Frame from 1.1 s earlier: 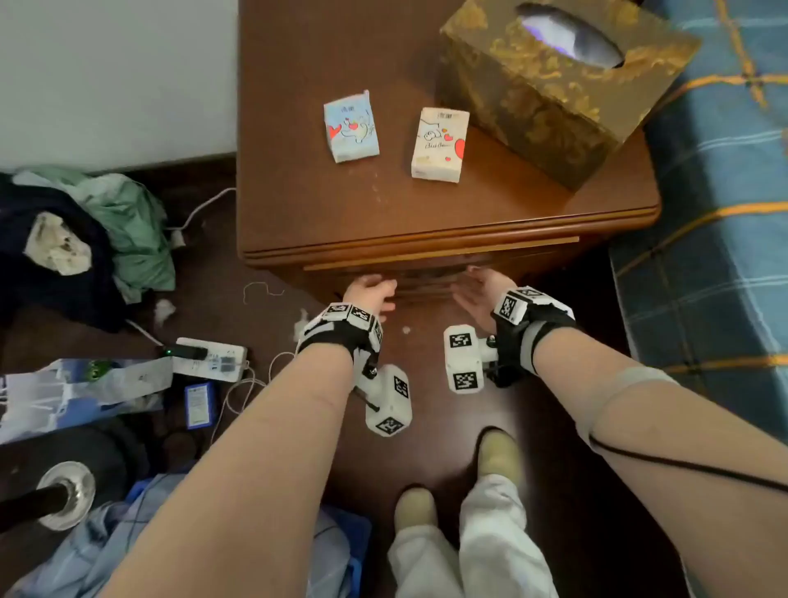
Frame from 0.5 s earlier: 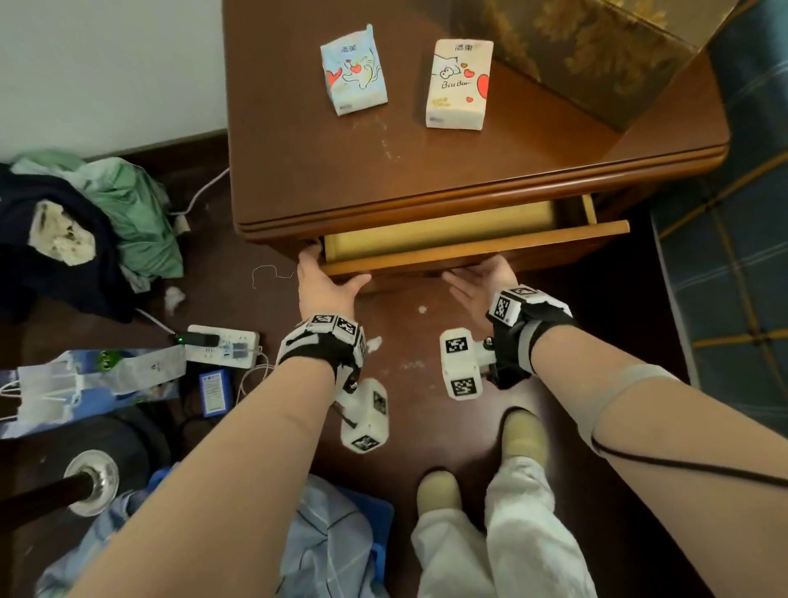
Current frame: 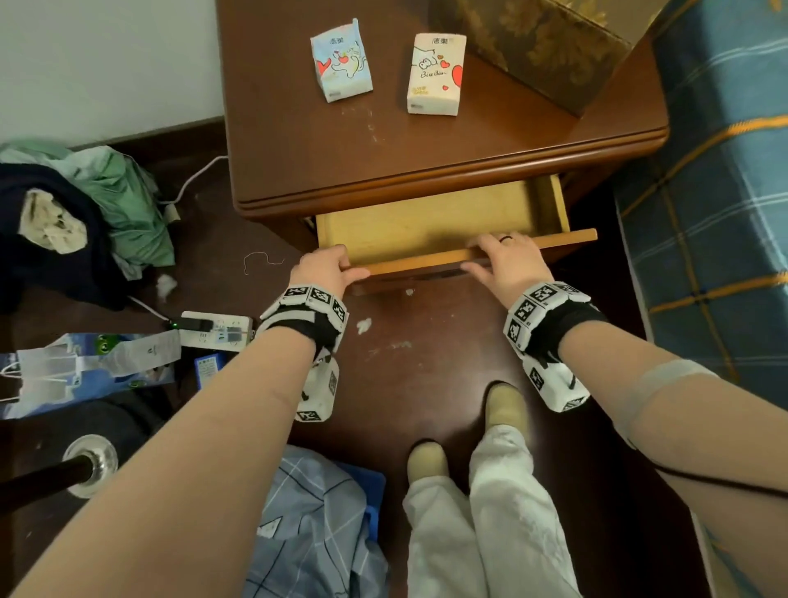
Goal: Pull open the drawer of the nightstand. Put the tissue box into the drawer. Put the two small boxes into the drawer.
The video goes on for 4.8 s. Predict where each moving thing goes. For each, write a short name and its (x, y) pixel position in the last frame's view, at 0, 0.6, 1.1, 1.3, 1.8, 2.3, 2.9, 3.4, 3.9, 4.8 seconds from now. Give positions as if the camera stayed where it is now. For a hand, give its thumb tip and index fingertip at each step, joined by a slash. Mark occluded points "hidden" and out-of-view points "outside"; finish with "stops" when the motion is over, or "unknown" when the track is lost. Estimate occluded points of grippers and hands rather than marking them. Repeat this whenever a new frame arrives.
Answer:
wooden nightstand drawer: (446, 232) (442, 253) (435, 276) stops
gold floral tissue box: (554, 43) (554, 43) (554, 43) (541, 10) (608, 29) (501, 243) (492, 256) (491, 245) stops
small blue tissue pack: (341, 62) (341, 62) (341, 62) (341, 62) (341, 62) (341, 62) (341, 62) (341, 62) (341, 62) (368, 83)
small cream tissue pack: (436, 74) (436, 74) (436, 74) (436, 74) (436, 74) (436, 74) (436, 74) (436, 74) (436, 74) (433, 101)
left hand: (368, 268)/(344, 269) (383, 295)/(368, 290) outside outside (536, 48)/(485, 8) (435, 295)/(408, 280) (439, 296)/(417, 291) (460, 245)/(450, 239) (345, 69)/(319, 55) (364, 100)/(339, 60)
right hand: (463, 264)/(474, 248) (503, 264)/(498, 255) outside (620, 9)/(627, 27) (747, 64)/(770, 15) (613, 262)/(618, 205) (563, 264)/(565, 237) (556, 217)/(552, 214) (470, 78)/(496, 59) (440, 102)/(456, 71)

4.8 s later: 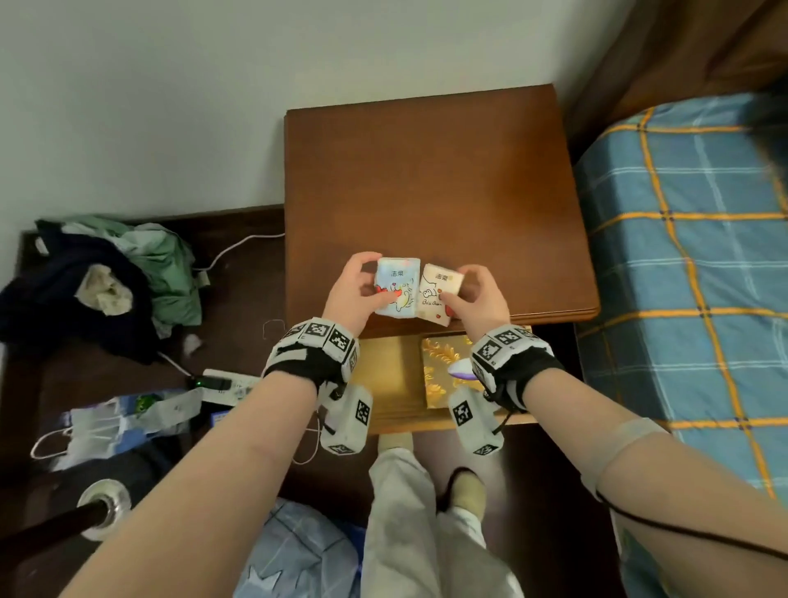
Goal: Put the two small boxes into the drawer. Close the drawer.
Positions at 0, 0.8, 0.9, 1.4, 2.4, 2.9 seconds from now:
wooden nightstand drawer: (419, 385) (419, 385) (419, 385) (419, 385) (436, 373) (443, 336)
small blue tissue pack: (398, 287) (392, 374) (392, 373) (409, 383) stops
left hand: (394, 295)/(378, 261) (393, 382)/(371, 365) (392, 377)/(375, 368) (414, 388)/(391, 369) (367, 429)/(336, 422) (362, 348)/(356, 369)
right hand: (443, 294)/(455, 273) (468, 384)/(460, 362) (463, 389)/(458, 368) (465, 395)/(464, 367) (526, 413)/(544, 417) (519, 345)/(525, 341)

